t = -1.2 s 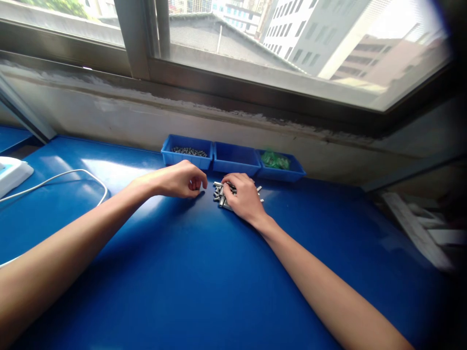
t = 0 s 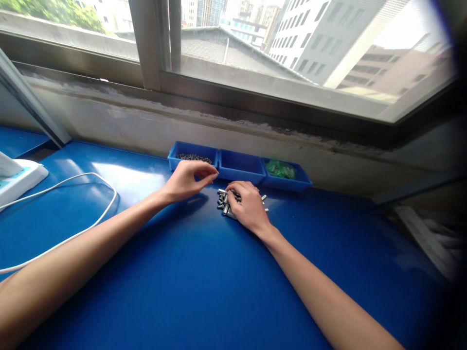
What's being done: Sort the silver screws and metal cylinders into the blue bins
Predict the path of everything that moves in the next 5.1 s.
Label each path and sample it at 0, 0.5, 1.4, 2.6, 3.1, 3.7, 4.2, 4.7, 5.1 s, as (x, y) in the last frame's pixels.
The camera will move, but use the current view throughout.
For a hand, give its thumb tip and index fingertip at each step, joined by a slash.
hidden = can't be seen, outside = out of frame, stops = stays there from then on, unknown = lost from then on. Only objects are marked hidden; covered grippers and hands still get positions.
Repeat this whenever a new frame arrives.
left hand: (219, 177)/(218, 176) (218, 202)/(226, 198) (216, 187)/(220, 184) (220, 200)/(222, 198) (220, 193)/(220, 194) (203, 161)/(206, 157) (223, 209)/(225, 202) (220, 208)/(222, 205) (214, 203)/(216, 201)

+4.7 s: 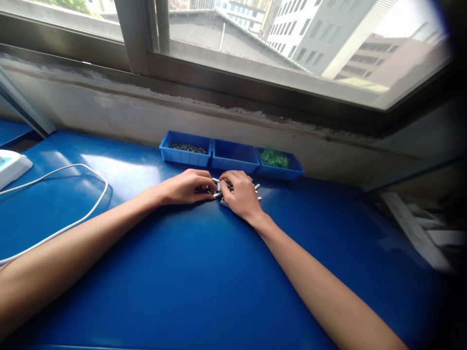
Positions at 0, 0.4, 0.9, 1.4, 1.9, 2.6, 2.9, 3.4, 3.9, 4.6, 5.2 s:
left hand: (214, 197)/(216, 194) (208, 192)/(210, 190) (212, 187)/(219, 185) (207, 177)/(216, 171) (196, 152)/(199, 146) (212, 190)/(220, 186) (211, 191)/(216, 190) (211, 188)/(219, 186) (210, 185)/(214, 187) (194, 151)/(197, 144) (211, 185)/(214, 182)

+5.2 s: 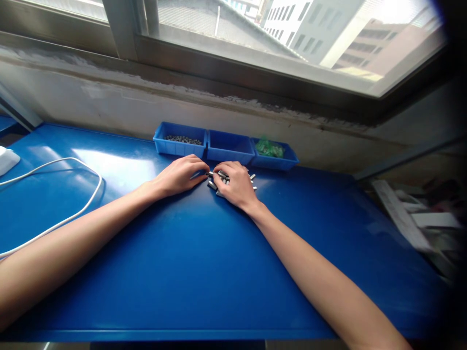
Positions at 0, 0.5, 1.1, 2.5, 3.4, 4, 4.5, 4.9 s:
silver metal cylinder: (211, 174) (210, 171) (217, 167) (225, 147) stops
silver metal cylinder: hidden hidden hidden (252, 190) (246, 193) (239, 172) (236, 148) (236, 148)
left hand: (206, 176)/(210, 173) (210, 172)/(209, 169) (216, 161)/(212, 160) (225, 202)/(222, 177) (236, 211)/(239, 173) (237, 200)/(234, 171) (228, 180)/(230, 169) (226, 180)/(229, 169)
right hand: (216, 174)/(212, 175) (214, 174)/(212, 173) (219, 170)/(217, 167) (258, 206)/(252, 185) (246, 197)/(245, 193) (245, 176)/(244, 171) (238, 190)/(242, 182) (238, 201)/(232, 198)

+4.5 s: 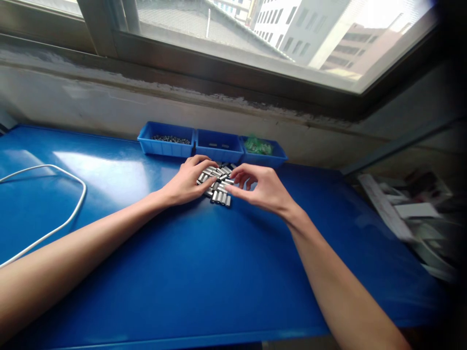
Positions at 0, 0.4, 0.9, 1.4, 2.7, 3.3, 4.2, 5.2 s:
silver metal cylinder: (228, 200) (224, 196) (231, 198) (235, 174) hidden hidden hidden hidden
silver metal cylinder: hidden hidden hidden hidden hidden (230, 179) (237, 138) hidden
left hand: (216, 179)/(218, 167) (214, 178)/(217, 167) (216, 181)/(218, 169) (216, 181)/(219, 170) (216, 183)/(219, 173) (223, 200)/(226, 176) (222, 184)/(222, 171) (212, 178)/(219, 168)
right hand: (226, 188)/(230, 179) (226, 200)/(221, 196) (235, 205)/(226, 194) (234, 181)/(233, 168) (241, 174)/(238, 172) (231, 184)/(229, 178) (237, 140)/(240, 137) (231, 190)/(226, 187)

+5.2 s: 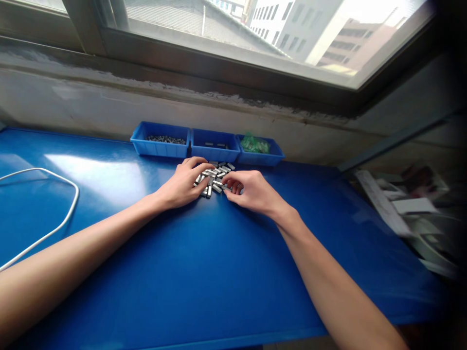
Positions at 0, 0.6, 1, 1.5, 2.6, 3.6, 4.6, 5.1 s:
silver metal cylinder: (226, 188) (224, 160) (228, 147) hidden hidden hidden hidden hidden
silver metal cylinder: hidden hidden hidden (217, 185) (216, 161) hidden hidden hidden
silver metal cylinder: hidden hidden hidden hidden hidden (218, 181) (220, 165) hidden
left hand: (209, 179)/(215, 168) (210, 180)/(216, 170) (210, 180)/(216, 170) (205, 174)/(213, 169) (208, 177)/(215, 170) (205, 176)/(214, 170) (212, 181)/(214, 171) (216, 189)/(213, 174)
right hand: (228, 190)/(222, 187) (225, 160)/(230, 160) (226, 147)/(231, 142) (217, 189)/(215, 185) (213, 166)/(218, 161) (219, 184)/(215, 180) (222, 168)/(225, 163) (224, 159)/(224, 151)

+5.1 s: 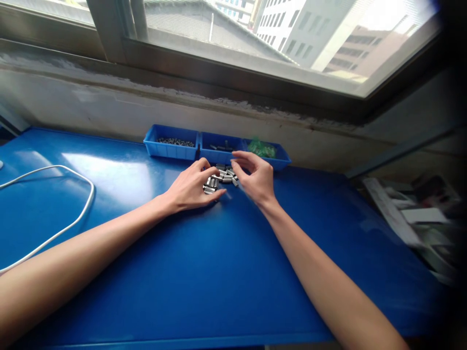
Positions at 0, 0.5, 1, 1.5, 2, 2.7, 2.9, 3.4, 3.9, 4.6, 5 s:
silver metal cylinder: hidden (214, 188) (224, 187) (223, 176) (230, 147) hidden hidden hidden hidden hidden hidden
silver metal cylinder: hidden hidden (212, 194) (212, 194) (212, 194) (213, 189) (217, 189) (224, 169) (234, 147) hidden hidden
left hand: (224, 191)/(220, 177) (203, 170)/(209, 171) (205, 171)/(210, 172) (206, 171)/(211, 172) (206, 171)/(212, 172) (203, 169)/(211, 171) (204, 170)/(211, 172) stops
right hand: (232, 162)/(232, 154) (214, 192)/(212, 191) (227, 192)/(222, 187) (223, 178)/(225, 166) (231, 160)/(235, 147) (213, 193)/(214, 187) (217, 192)/(212, 190) (225, 170)/(227, 167) (229, 165)/(232, 145) (218, 193)/(218, 185) (220, 191)/(213, 187)

